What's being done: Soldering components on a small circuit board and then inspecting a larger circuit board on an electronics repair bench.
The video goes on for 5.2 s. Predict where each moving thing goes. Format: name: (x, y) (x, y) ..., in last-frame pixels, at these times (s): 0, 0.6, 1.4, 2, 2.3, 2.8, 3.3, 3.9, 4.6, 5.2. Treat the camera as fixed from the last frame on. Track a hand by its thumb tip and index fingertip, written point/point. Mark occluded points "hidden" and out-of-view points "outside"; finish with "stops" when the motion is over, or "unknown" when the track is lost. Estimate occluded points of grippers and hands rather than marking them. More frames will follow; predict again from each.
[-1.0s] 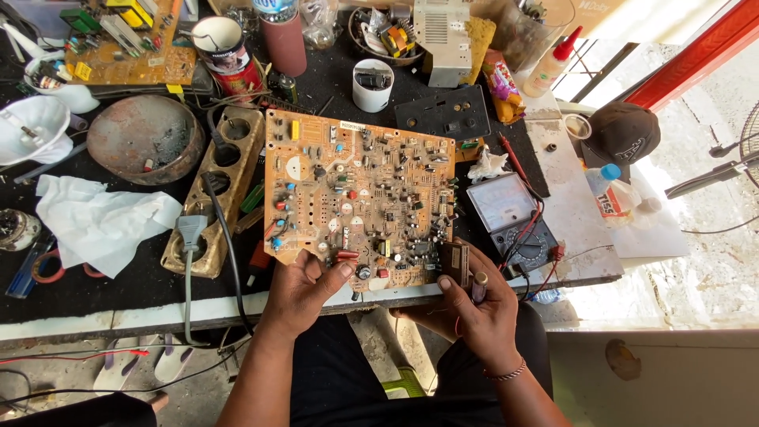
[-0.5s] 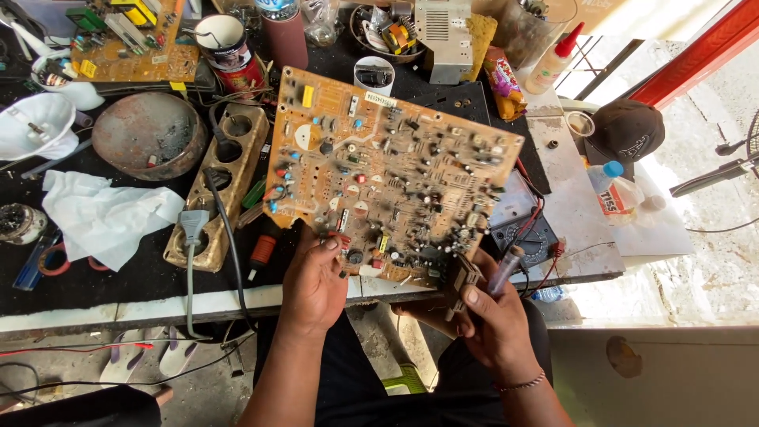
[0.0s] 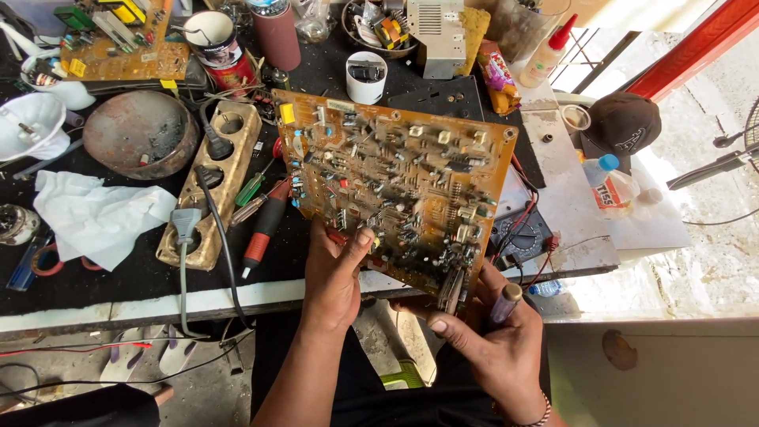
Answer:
large brown circuit board: (391, 192) (392, 195) (392, 189) (387, 187) (368, 195) (359, 195) (359, 197) (360, 195) stops
purple-handled screwdriver: (504, 305) (491, 317) (487, 304) (500, 278) (492, 258) (471, 246) (470, 259) stops
left hand: (364, 233)/(342, 195) (357, 230)/(345, 200) (358, 224)/(342, 198) (338, 239)/(327, 215) (327, 259)/(317, 247) (325, 261)/(319, 256) (323, 265)/(311, 255) (323, 266)/(306, 250) (326, 263)/(310, 253) (328, 262)/(311, 248)
right hand: (436, 317)/(468, 248) (422, 334)/(462, 262) (426, 320)/(466, 254) (455, 294)/(474, 238) (456, 274)/(462, 228) (456, 261)/(447, 243) (452, 265)/(451, 230) (450, 266)/(455, 225) (454, 267)/(457, 231) (452, 265)/(452, 225)

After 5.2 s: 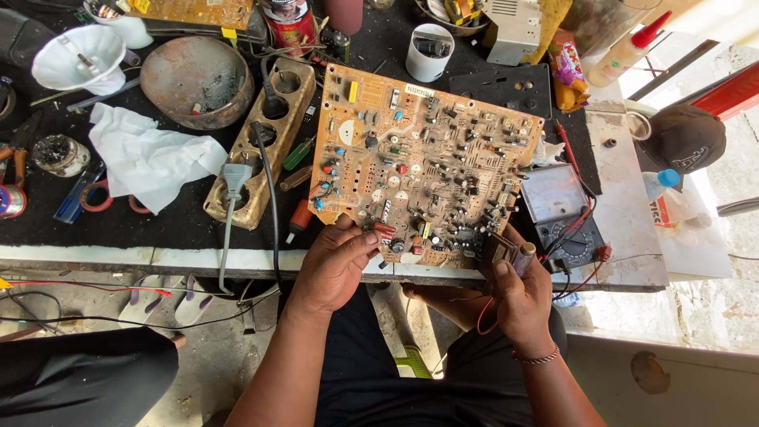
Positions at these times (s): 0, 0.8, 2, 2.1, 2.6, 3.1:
left hand: (373, 238)/(360, 221) (375, 236)/(362, 222) (368, 247)/(366, 241) (367, 246)/(358, 238) (370, 240)/(360, 243) (371, 239)/(368, 237)

